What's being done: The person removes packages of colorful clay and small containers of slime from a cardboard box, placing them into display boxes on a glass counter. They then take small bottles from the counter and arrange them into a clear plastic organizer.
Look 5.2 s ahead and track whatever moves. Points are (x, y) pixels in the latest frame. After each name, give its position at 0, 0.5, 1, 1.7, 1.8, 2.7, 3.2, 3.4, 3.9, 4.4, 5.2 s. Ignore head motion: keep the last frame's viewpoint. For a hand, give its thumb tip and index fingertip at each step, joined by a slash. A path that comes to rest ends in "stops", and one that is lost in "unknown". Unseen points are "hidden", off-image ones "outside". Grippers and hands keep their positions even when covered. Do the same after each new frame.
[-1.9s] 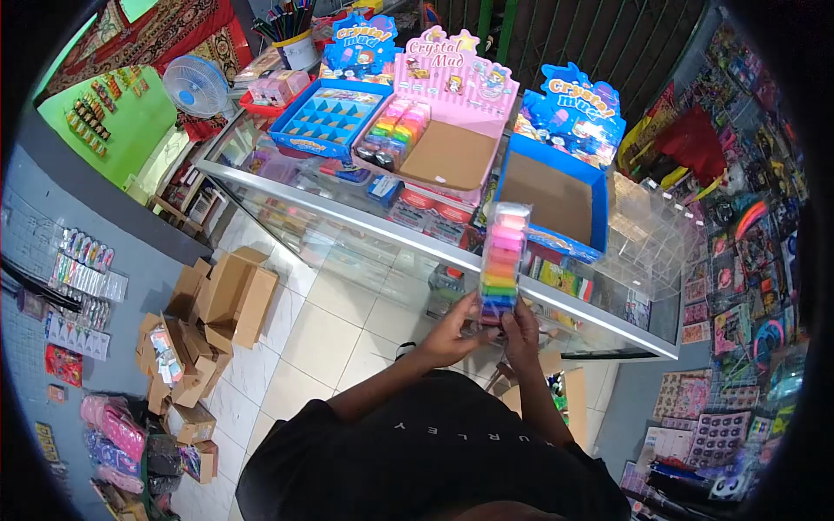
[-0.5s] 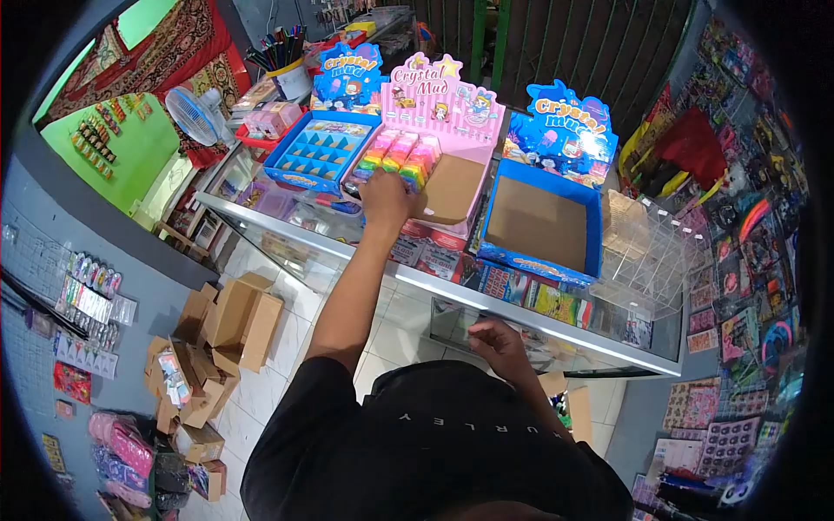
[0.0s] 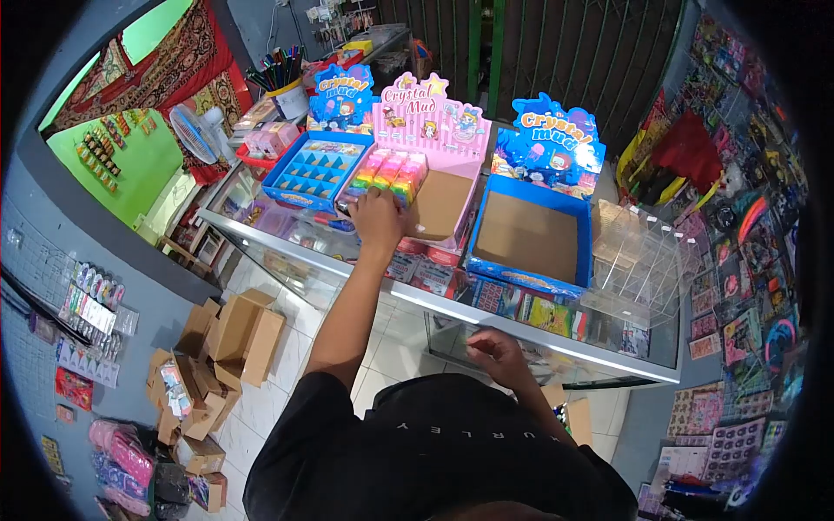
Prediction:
left hand: (400, 206)/(393, 202) (449, 253)/(450, 238) (450, 252)/(451, 230) (324, 214)/(313, 193) (324, 216)/(311, 195) (379, 236)/(365, 211) (427, 274)/(426, 251) (426, 280)/(424, 261) (467, 328)/(467, 318) (523, 459)/(530, 455) (542, 470)/(547, 466)
right hand: (471, 354)/(469, 344) (522, 297)/(527, 276) (528, 278)/(528, 264) (521, 282)/(525, 262) (521, 282)/(525, 263) (519, 285)/(525, 264) (520, 293)/(529, 273) (515, 326)/(530, 309) (534, 417)/(551, 405) (553, 467)/(561, 461) (565, 476)/(568, 469)

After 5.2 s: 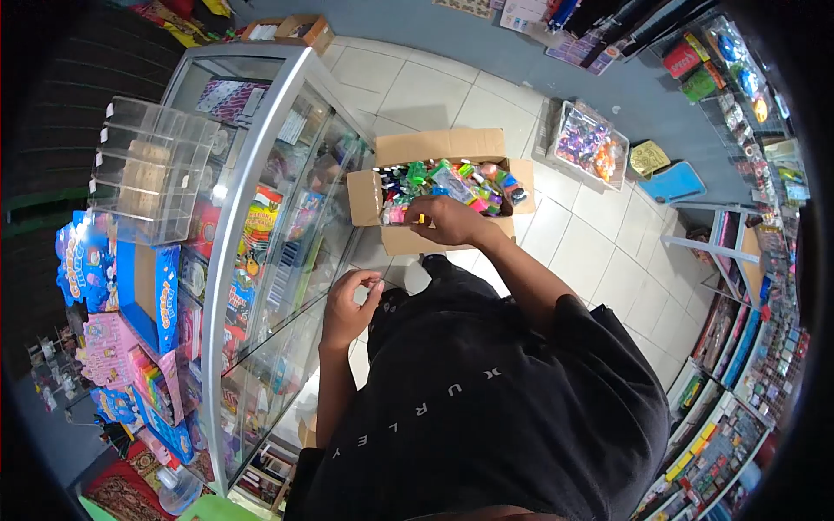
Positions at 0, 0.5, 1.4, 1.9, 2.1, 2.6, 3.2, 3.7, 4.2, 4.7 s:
rainbow clay package: (400, 216) (400, 216) (400, 216) (400, 216) (407, 212) (400, 221) (226, 267) (196, 402) (176, 423) (156, 403)
left hand: (379, 285)/(375, 276) (378, 282)/(373, 273) (384, 287)/(380, 278) (378, 297)/(373, 289) (369, 305)/(365, 298) (356, 316)/(352, 307) (290, 346)/(258, 318) (237, 395)/(224, 385) (216, 430)/(191, 416) (197, 412)/(184, 403)
right hand: (418, 231)/(411, 222) (476, 219)/(474, 208) (508, 196)/(520, 178) (439, 229)/(430, 203) (435, 222)/(429, 203) (426, 233)/(426, 227) (278, 281)/(255, 245) (255, 405)/(222, 387) (225, 423)/(184, 393) (194, 409)/(167, 382)

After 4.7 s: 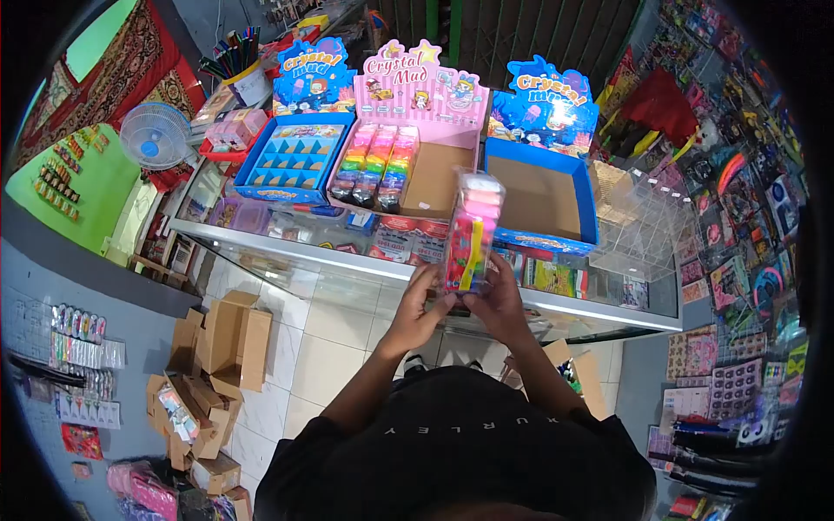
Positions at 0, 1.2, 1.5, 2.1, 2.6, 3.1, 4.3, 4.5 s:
rainbow clay package: (472, 237) (512, 222) (500, 224) (439, 174) (438, 168) (434, 162) (429, 159) (422, 180)
left hand: (452, 297)/(446, 266) (494, 296)/(470, 254) (494, 302)/(487, 259) (443, 207)/(417, 198) (442, 199)/(416, 175) (440, 202)/(420, 167) (436, 184)/(417, 154) (415, 177)/(383, 155)
right hand: (467, 298)/(484, 250) (502, 276)/(511, 242) (494, 280)/(507, 241) (502, 296)/(502, 238) (507, 290)/(509, 256) (503, 294)/(502, 275) stops

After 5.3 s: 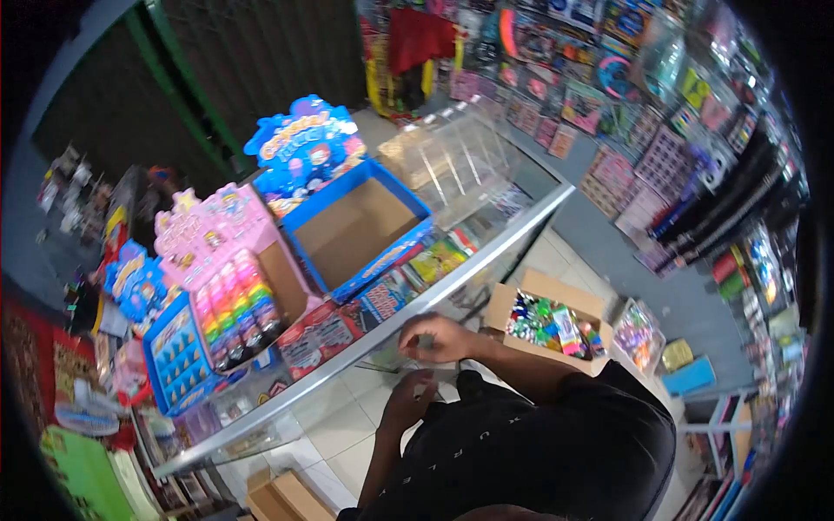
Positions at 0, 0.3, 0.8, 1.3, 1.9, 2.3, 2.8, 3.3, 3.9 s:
pack of colorful slime tubs: (567, 330) (567, 330) (567, 330) (567, 330) (567, 330) (565, 323) (577, 333) (571, 323) (503, 308)
left hand: (437, 388)/(429, 375) (435, 402)/(429, 386) (505, 370)/(499, 356) (551, 365)/(541, 355) (548, 368)/(538, 360) (549, 368)/(537, 361) (546, 360)/(535, 353) (530, 353)/(521, 341) (504, 337)/(494, 325)
right hand: (409, 354)/(404, 348) (470, 367)/(469, 362) (518, 357)/(515, 352) (563, 373)/(563, 370) (566, 338)/(574, 327) (571, 333)/(573, 325) (574, 335)/(574, 322) (577, 323)/(573, 315) (520, 312)/(511, 295)

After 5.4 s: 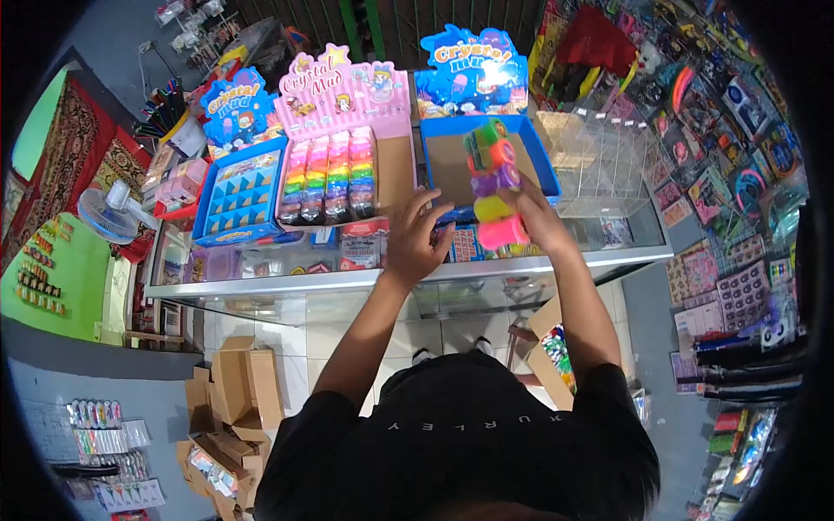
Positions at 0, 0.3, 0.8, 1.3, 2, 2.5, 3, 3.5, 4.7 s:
pack of colorful slime tubs: (495, 186) (469, 152) (447, 157) (438, 158) stops
left hand: (450, 229)/(447, 210) (448, 219)/(452, 201) (443, 218)/(448, 201) (445, 219)/(447, 202) (470, 277)/(473, 276) (488, 370)/(496, 355) (515, 382)/(507, 379) (540, 393)/(529, 394) (535, 371)/(526, 365)
right hand: (502, 193)/(493, 171) (461, 146)/(460, 152) (437, 166)/(461, 153) (427, 163)/(450, 159) (501, 335)/(502, 328) (511, 366)/(514, 357) (562, 367)/(565, 359) (590, 367)/(591, 359) (563, 369)/(570, 367)

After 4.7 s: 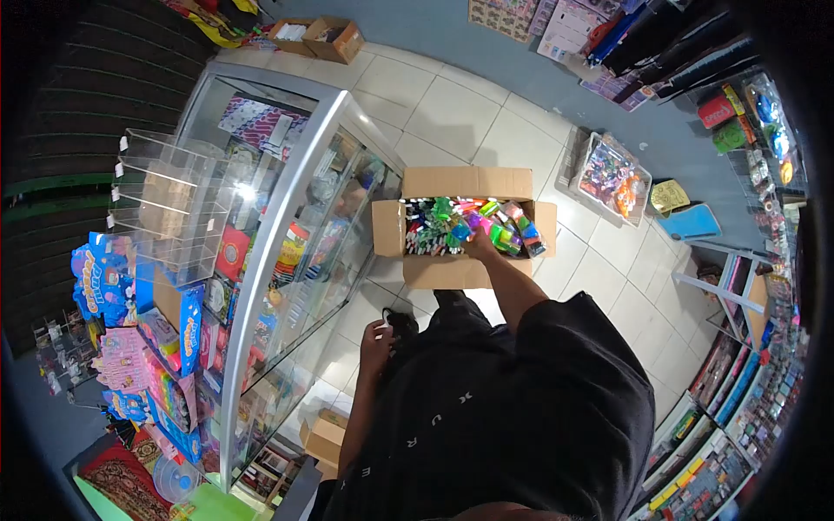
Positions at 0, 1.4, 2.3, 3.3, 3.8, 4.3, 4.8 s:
rainbow clay package: (525, 229) (497, 240) (249, 377) (277, 419) (165, 413) (154, 378) (160, 384)
left hand: (390, 327)/(384, 322) (390, 322)/(381, 306) (207, 389)/(207, 374) (243, 423)/(233, 412) (196, 433)/(183, 436) (201, 418)/(179, 422) (200, 418)/(178, 422)
right hand: (460, 241)/(469, 228) (504, 268)/(502, 253) (290, 384)/(279, 367) (308, 428)/(290, 400) (182, 426)/(156, 413) (158, 395)/(147, 376) (172, 402)/(158, 382)

